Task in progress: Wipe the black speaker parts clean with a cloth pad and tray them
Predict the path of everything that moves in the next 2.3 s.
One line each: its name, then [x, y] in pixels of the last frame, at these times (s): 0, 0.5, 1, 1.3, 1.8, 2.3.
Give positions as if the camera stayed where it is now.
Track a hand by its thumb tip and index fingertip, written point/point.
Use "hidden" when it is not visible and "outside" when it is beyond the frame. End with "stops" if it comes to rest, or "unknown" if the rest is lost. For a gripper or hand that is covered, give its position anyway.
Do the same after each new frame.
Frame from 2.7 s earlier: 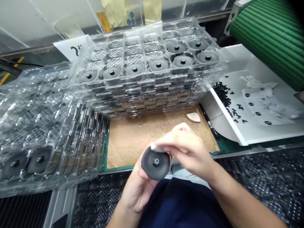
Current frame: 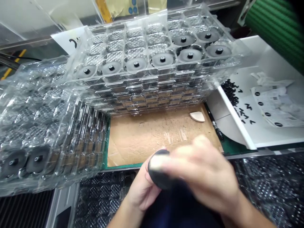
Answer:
black speaker part: hidden [166, 180] [159, 180] [149, 161] [151, 150] [152, 152]
white triangular cloth pad: [158, 163] [165, 170] [170, 185] [174, 196] [179, 171] [180, 167]
right hand: [176, 158]/[164, 155] [165, 171]/[156, 179] [164, 170]/[151, 170] [175, 184]/[163, 182] [179, 166]/[171, 160] [181, 161]/[173, 154]

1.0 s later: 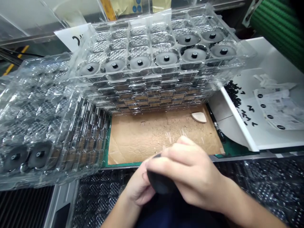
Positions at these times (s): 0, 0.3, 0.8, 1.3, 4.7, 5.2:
black speaker part: [161, 179] [152, 159] [153, 149] [154, 150] hidden [150, 154]
white triangular cloth pad: [173, 184] [177, 194] [181, 171] [181, 167] [133, 186] [170, 134]
left hand: [163, 173]/[164, 149] [153, 166]/[151, 143] [144, 149]/[152, 140] [143, 150]/[155, 142] unknown
right hand: [167, 168]/[154, 168] [177, 182]/[166, 180] [180, 165]/[173, 159] [183, 160]/[175, 153] [154, 172]/[141, 176] [170, 136]/[162, 134]

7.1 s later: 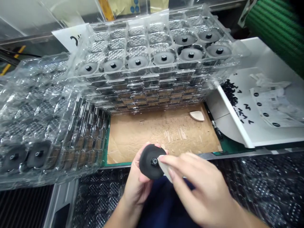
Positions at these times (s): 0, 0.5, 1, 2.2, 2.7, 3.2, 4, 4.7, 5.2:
black speaker part: [153, 161] [153, 160] [147, 166] [158, 168] [161, 168] [152, 161] [142, 150] [150, 155] [156, 158]
white triangular cloth pad: [165, 168] [194, 147] [143, 151] [145, 149] [162, 153] [135, 149] [145, 165] [169, 144] [180, 134]
left hand: [149, 175]/[149, 145] [142, 175]/[150, 144] [156, 164]/[158, 152] [149, 161]/[163, 143] [156, 161]/[167, 155] [143, 163]/[158, 142] [144, 156]/[146, 137] unknown
right hand: [170, 168]/[158, 161] [197, 146]/[191, 137] [155, 164]/[142, 156] [174, 156]/[156, 150] [165, 148]/[151, 151] [157, 148]/[141, 151] [143, 161]/[132, 159] [159, 159]/[142, 165] [181, 135]/[173, 131]

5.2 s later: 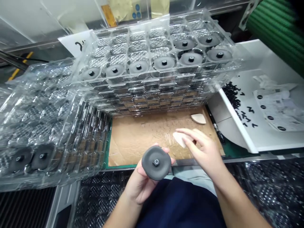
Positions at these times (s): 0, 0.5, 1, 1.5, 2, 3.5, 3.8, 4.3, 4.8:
black speaker part: [156, 163] [151, 160] [159, 170] [156, 165] [147, 153] [151, 152] [150, 152] [142, 158] [151, 165]
white triangular cloth pad: [181, 138] [176, 156] [161, 157] [166, 148] [170, 141] [183, 161] [181, 161] [169, 144] [170, 141]
left hand: [144, 169]/[157, 147] [135, 162]/[151, 145] [160, 162]/[170, 160] [149, 163]/[158, 148] [142, 160]/[145, 140] [139, 151]/[153, 143] [137, 151]/[153, 143] [129, 154]/[148, 143] [159, 174]/[134, 152]
right hand: [182, 139]/[174, 135] [177, 153]/[171, 149] [160, 157]/[149, 160] [158, 151]/[144, 156] [168, 143]/[163, 137] [182, 159]/[176, 154] [180, 157]/[174, 154] [169, 146]/[165, 140] [169, 158]/[167, 149]

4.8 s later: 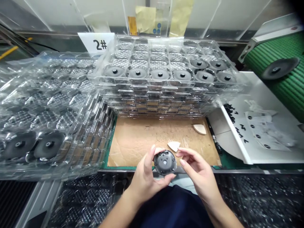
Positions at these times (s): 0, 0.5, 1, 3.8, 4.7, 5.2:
black speaker part: [165, 163] [155, 181] [165, 191] hidden [148, 152] [162, 162]
white triangular cloth pad: [174, 146] [174, 146] [174, 146] [174, 146] [140, 163] [173, 160]
left hand: [168, 174]/[154, 147] [162, 193]/[149, 146] [173, 218]/[161, 153] unknown
right hand: [181, 159]/[178, 150] [160, 184]/[159, 173] [174, 202]/[176, 192] [200, 167]/[179, 166] [147, 162]/[137, 157] [176, 162]/[167, 158]

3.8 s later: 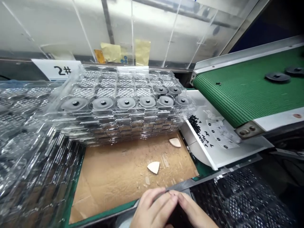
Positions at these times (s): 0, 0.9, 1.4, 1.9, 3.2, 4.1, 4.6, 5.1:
black speaker part: hidden [121, 192] [135, 205] [152, 219] [147, 193] [142, 193] [145, 206] [144, 205]
white triangular cloth pad: [154, 167] [106, 219] [146, 199] hidden [168, 177] [165, 178] [154, 192] [173, 198]
right hand: [176, 195]/[159, 196] [114, 214]/[102, 211] [150, 200]/[140, 197] [150, 196]/[135, 207] [168, 174]/[161, 173] [163, 170]/[161, 169] [157, 191]/[147, 189] [173, 192]/[168, 191]

